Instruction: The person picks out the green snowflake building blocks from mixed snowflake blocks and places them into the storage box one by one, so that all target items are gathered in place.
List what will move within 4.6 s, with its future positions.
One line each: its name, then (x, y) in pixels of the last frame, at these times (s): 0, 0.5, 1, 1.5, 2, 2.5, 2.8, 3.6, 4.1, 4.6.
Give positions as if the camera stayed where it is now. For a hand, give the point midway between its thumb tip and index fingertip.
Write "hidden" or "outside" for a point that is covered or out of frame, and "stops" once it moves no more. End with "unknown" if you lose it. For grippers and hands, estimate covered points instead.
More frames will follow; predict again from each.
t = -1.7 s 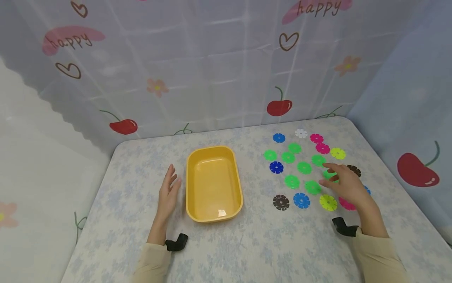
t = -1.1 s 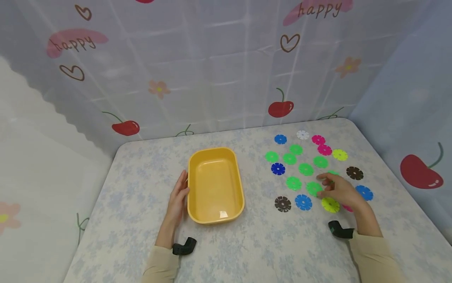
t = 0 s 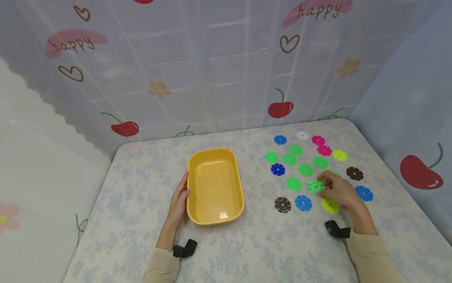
green snowflake block: (316, 187) (315, 186) (301, 168) (264, 157) (230, 156) (213, 162) (209, 164) (206, 169) stops
right hand: (319, 187) (321, 182) (308, 166) (271, 155) (236, 153) (218, 159) (215, 161) (212, 167) stops

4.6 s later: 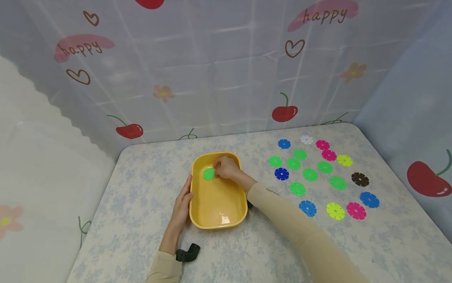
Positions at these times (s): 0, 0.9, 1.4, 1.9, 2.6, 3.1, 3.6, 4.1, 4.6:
green snowflake block: (298, 189) (298, 189) (298, 189) (298, 189) (297, 189) (297, 189) (287, 176) (252, 166) (224, 175)
right hand: (215, 170) (267, 175) (299, 183) (300, 187) (300, 189) (301, 188) (293, 173) (259, 164) (230, 172)

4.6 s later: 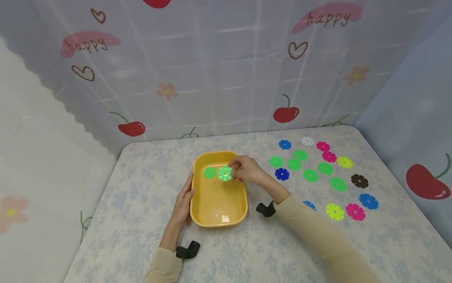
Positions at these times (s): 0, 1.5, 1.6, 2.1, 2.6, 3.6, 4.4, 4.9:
green snowflake block: (225, 174) (211, 185) stops
right hand: (232, 171) (216, 183) (216, 183) (214, 179) (269, 176) (342, 181) (342, 182) (342, 178)

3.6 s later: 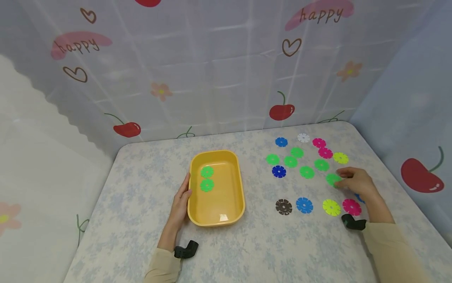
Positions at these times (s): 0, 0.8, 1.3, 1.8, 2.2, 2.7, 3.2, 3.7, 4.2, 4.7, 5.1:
green snowflake block: (333, 180) (334, 179) (331, 176) (298, 170) (263, 169) (226, 178) (210, 189) (211, 197) (209, 199) stops
right hand: (338, 178) (338, 178) (338, 174) (304, 168) (270, 166) (233, 175) (217, 186) (216, 193) (214, 196) (214, 197) (213, 193)

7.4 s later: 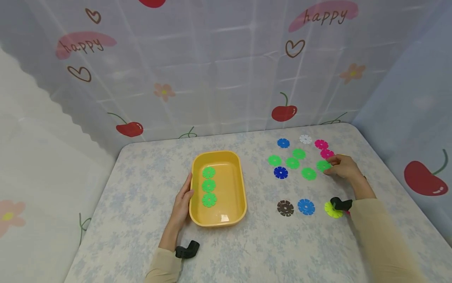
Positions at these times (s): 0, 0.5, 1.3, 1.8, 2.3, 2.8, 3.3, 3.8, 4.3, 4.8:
green snowflake block: (323, 166) (327, 167) (288, 166) (244, 177) (216, 194) (212, 207) (212, 214) stops
right hand: (328, 167) (335, 164) (295, 163) (251, 174) (223, 189) (218, 204) (217, 210) (217, 211) (217, 210) (217, 198)

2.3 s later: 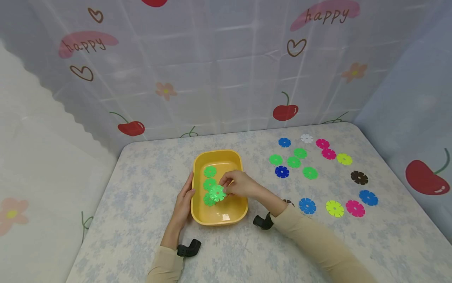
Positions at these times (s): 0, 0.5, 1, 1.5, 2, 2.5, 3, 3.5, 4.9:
green snowflake block: (218, 193) (214, 206) (213, 213) stops
right hand: (224, 188) (219, 203) (218, 209) (219, 210) (218, 209) (219, 197) (289, 172) (316, 167) (313, 164)

